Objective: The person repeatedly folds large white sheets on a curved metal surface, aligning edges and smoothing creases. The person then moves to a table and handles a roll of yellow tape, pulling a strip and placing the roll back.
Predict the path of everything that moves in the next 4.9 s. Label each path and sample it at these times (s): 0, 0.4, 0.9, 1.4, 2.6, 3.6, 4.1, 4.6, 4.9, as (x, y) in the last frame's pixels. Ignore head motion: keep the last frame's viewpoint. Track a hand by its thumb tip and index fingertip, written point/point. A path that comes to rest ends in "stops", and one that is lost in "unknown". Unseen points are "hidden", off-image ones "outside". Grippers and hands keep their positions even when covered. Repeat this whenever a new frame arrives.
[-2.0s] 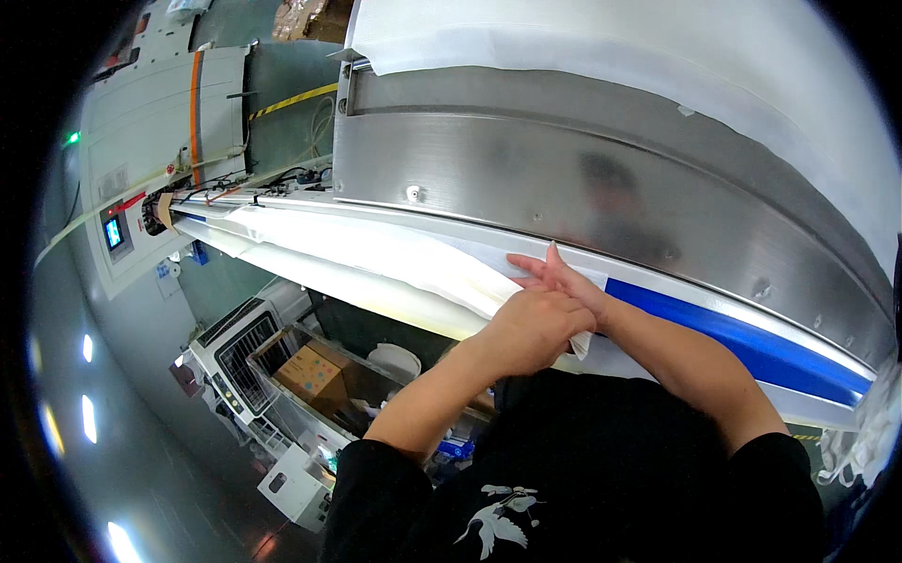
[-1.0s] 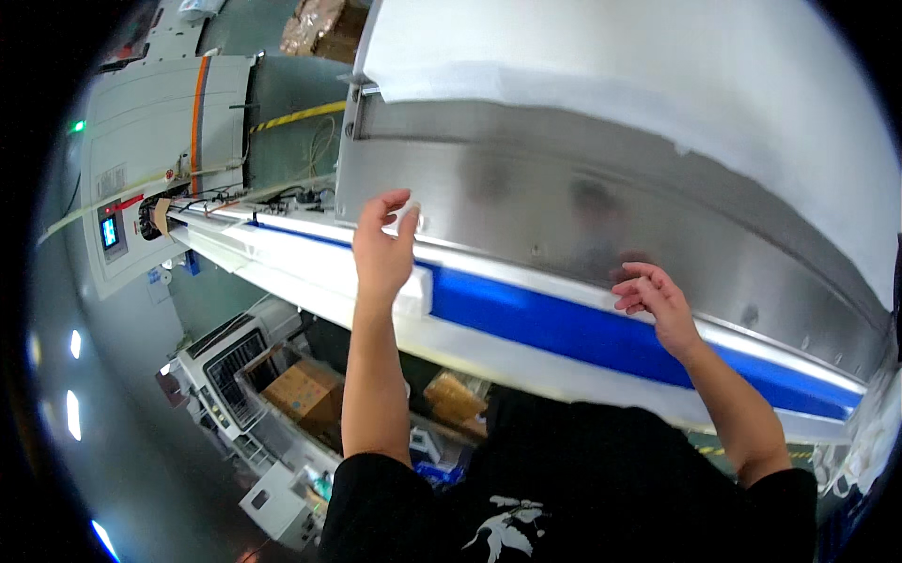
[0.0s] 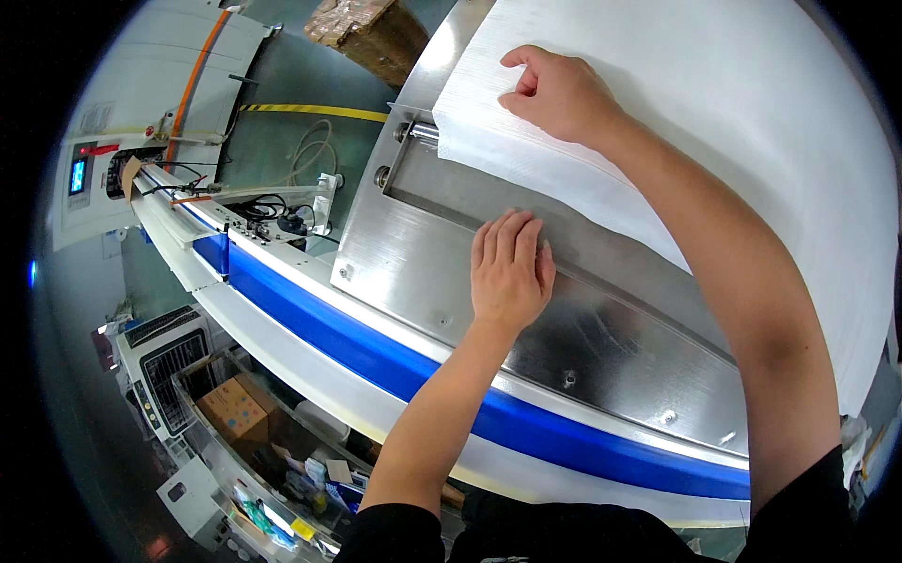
long folded white sheet: hidden hidden (611, 174) (704, 262) (777, 341) (656, 480) (628, 463) (616, 452) (449, 357)
left hand: (541, 247)/(538, 222) (533, 241)/(527, 211) (477, 146)/(476, 109) (433, 173)/(448, 144) (327, 125)/(335, 112) (304, 343)/(305, 341) (309, 290)/(302, 278) (641, 373)/(649, 361) (560, 334)/(564, 317)
right hand: (509, 97)/(511, 67) (512, 98)/(513, 66) (515, 93)/(516, 62) (629, 217)/(646, 185) (838, 419)/(857, 398) (787, 511)/(798, 487) (777, 508)/(784, 491) (746, 508)/(761, 470) (753, 481)/(773, 457)

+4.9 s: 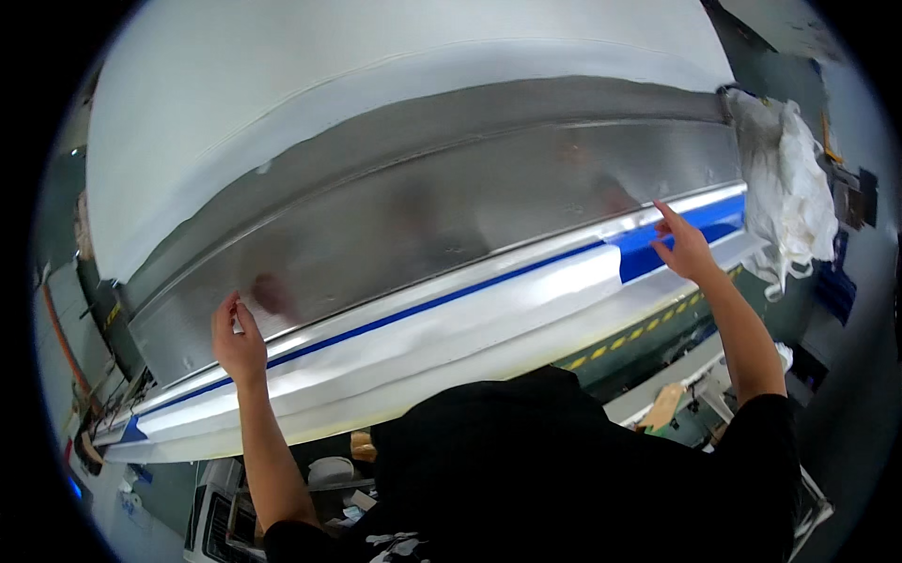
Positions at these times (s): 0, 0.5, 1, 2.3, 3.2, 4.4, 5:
long folded white sheet: hidden hidden hidden (306, 145) (466, 132) (451, 343) (417, 345)
left hand: (241, 305)/(234, 293) (189, 270)/(169, 265) (195, 266)/(175, 259) (137, 289)/(127, 259) (113, 308)/(110, 295) (193, 433)/(194, 429) (157, 380)/(156, 375)
right hand: (656, 244)/(655, 201) (350, 195)/(325, 165) (124, 217)/(116, 200) (348, 91)/(341, 50) (721, 99)/(720, 64) (755, 242)/(744, 215) (742, 243)/(732, 220)

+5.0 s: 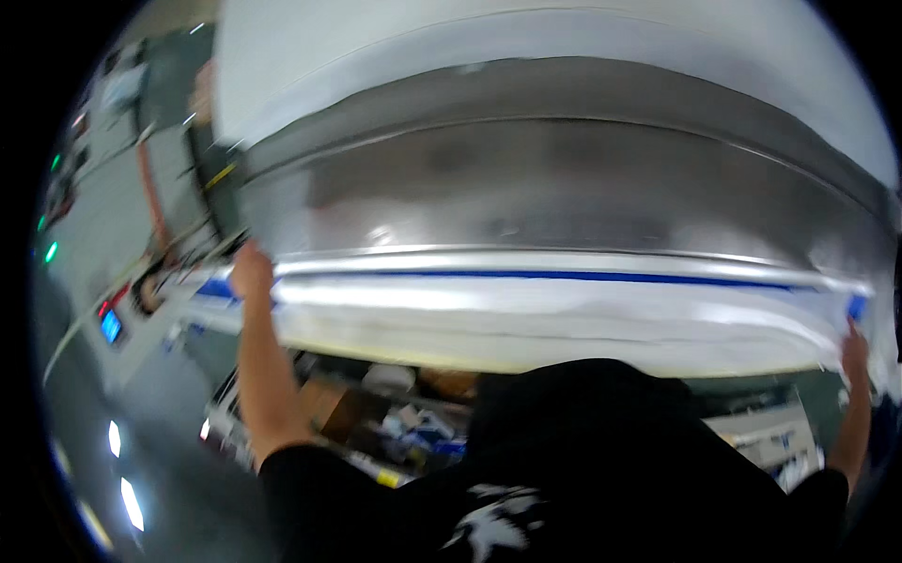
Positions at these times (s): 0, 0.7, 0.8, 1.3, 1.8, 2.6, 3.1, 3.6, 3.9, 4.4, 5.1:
long folded white sheet: (564, 310) (581, 313) (583, 299) (583, 299) (583, 299) (583, 299) (583, 299) hidden hidden hidden hidden
long folded white sheet: hidden hidden hidden hidden hidden hidden (355, 67) (371, 64) (426, 74) (558, 65) (651, 115)
left hand: (247, 260)/(247, 254) (714, 276)/(717, 261) (654, 226)/(656, 211) (334, 163)/(316, 151) (342, 149)/(324, 136) (261, 125)/(236, 111) (261, 125)/(246, 110) (265, 134)/(251, 122) (266, 149)/(256, 135) (245, 145)/(250, 131) (211, 176)/(210, 168)
right hand: (839, 329)/(840, 303) (777, 337)/(780, 282) (780, 325)/(789, 277) (708, 211)/(701, 168) (272, 87)/(261, 69) (256, 81)/(249, 62) (257, 86)/(246, 69) (261, 78)/(248, 64) (286, 103)/(276, 77) (760, 76)/(774, 52) (865, 184)/(871, 146)

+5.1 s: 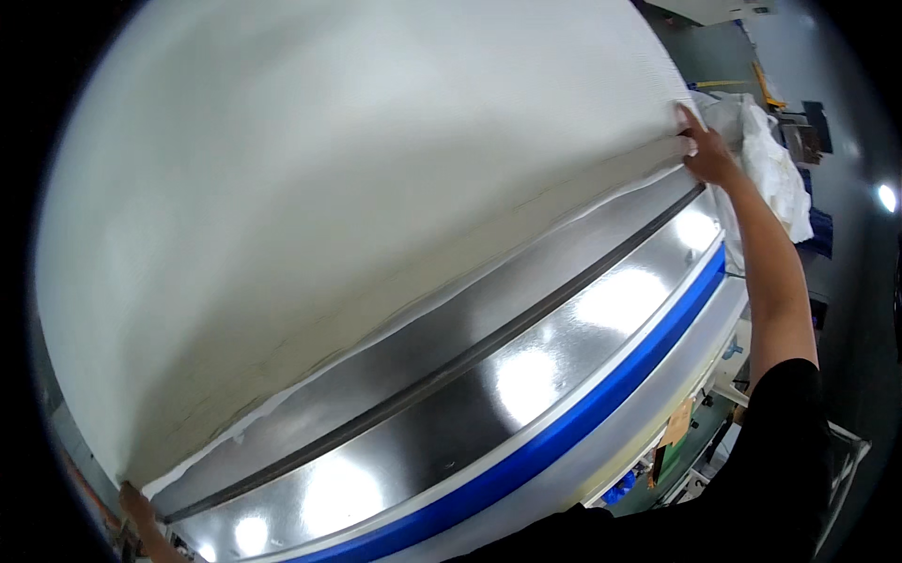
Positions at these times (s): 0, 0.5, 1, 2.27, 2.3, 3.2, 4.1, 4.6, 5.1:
long folded white sheet: (416, 281) (362, 363) (464, 470) (429, 493) (428, 493) outside outside outside hidden
long folded white sheet: hidden hidden hidden hidden hidden hidden hidden (213, 314) (312, 287)
left hand: (127, 491)/(121, 483) (122, 529)/(117, 513) outside (576, 440)/(583, 422) (574, 440)/(579, 421) (204, 481)/(184, 477) (214, 484)/(188, 476) (141, 472)/(118, 463) (148, 492)/(126, 469)
right hand: (680, 151)/(673, 104) (740, 145)/(738, 111) (748, 269)/(734, 239) (668, 383)/(639, 342) (664, 382)/(636, 341) (365, 434)/(324, 405) (110, 438)/(94, 421) (108, 439)/(94, 424) (269, 344)/(242, 296)

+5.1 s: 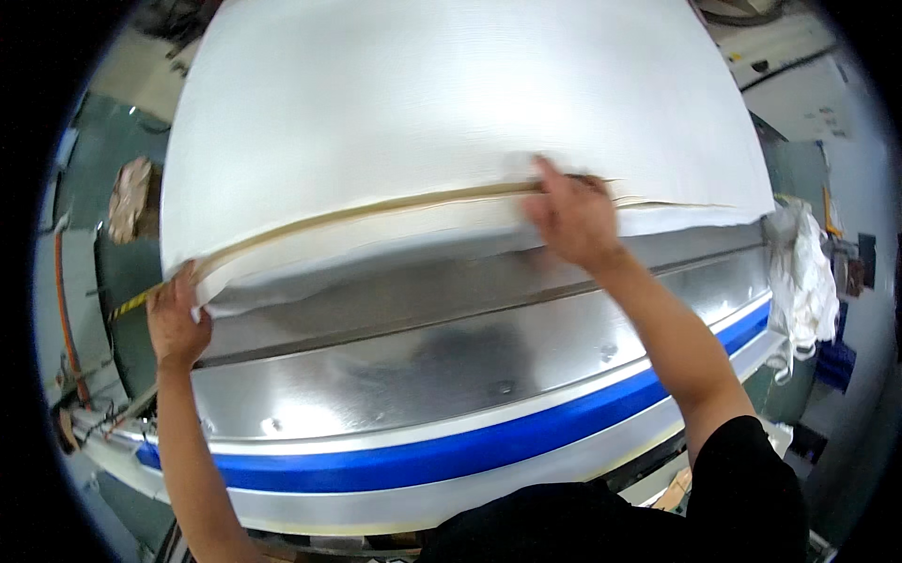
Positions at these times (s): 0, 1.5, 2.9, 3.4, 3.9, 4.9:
long folded white sheet: (472, 222) (540, 257) (596, 400) (612, 399) (588, 402) (427, 467)
left hand: (195, 308)/(191, 265) (122, 366)/(127, 349) (418, 382)/(419, 366) (613, 381)/(629, 368) (518, 336)/(525, 319) (545, 427)/(537, 402)
right hand: (538, 199)/(544, 157) (808, 264)/(810, 236) (764, 351)/(756, 331) (748, 347)/(740, 324) (741, 316)/(744, 294) (727, 252)/(733, 230)

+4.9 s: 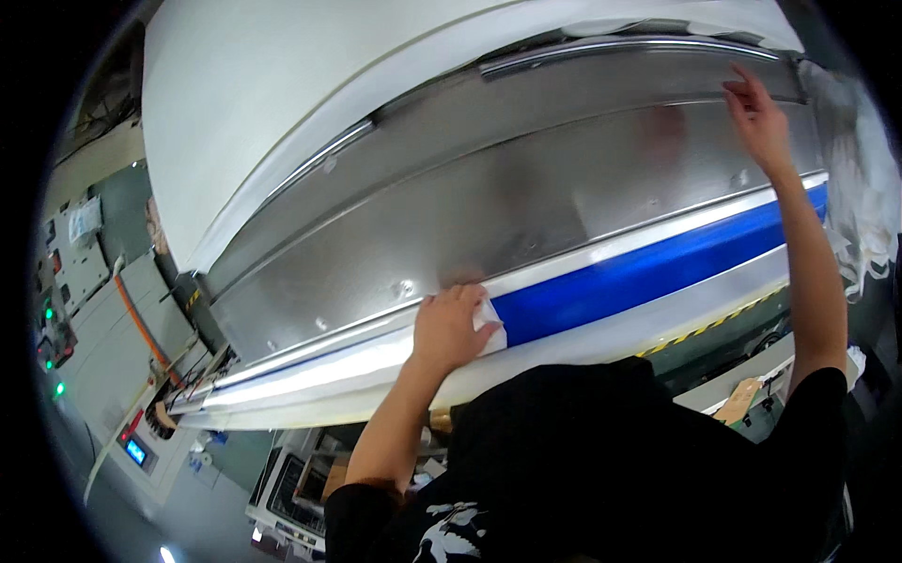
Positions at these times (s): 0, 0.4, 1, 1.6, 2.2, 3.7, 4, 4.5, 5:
long folded white sheet: (338, 366) (277, 386) (277, 386) (277, 386) hidden hidden hidden hidden hidden
long folded white sheet: hidden hidden hidden hidden hidden (240, 210) (241, 211) (333, 164) (478, 88)
left hand: (492, 325)/(482, 297) (392, 334)/(386, 302) (427, 271)/(417, 246) (382, 270)/(376, 254) (269, 270)/(253, 265) (212, 251)/(192, 244) (212, 251)/(197, 246) (220, 285)/(209, 269) (205, 268)/(206, 258)
right hand: (731, 95)/(730, 64) (729, 122)/(725, 93) (734, 21)/outside (718, 179)/(713, 154) (318, 190)/(300, 170) (196, 216)/(187, 206) (196, 219)/(187, 208) (275, 190)/(260, 162) (694, 26)/(698, 4)

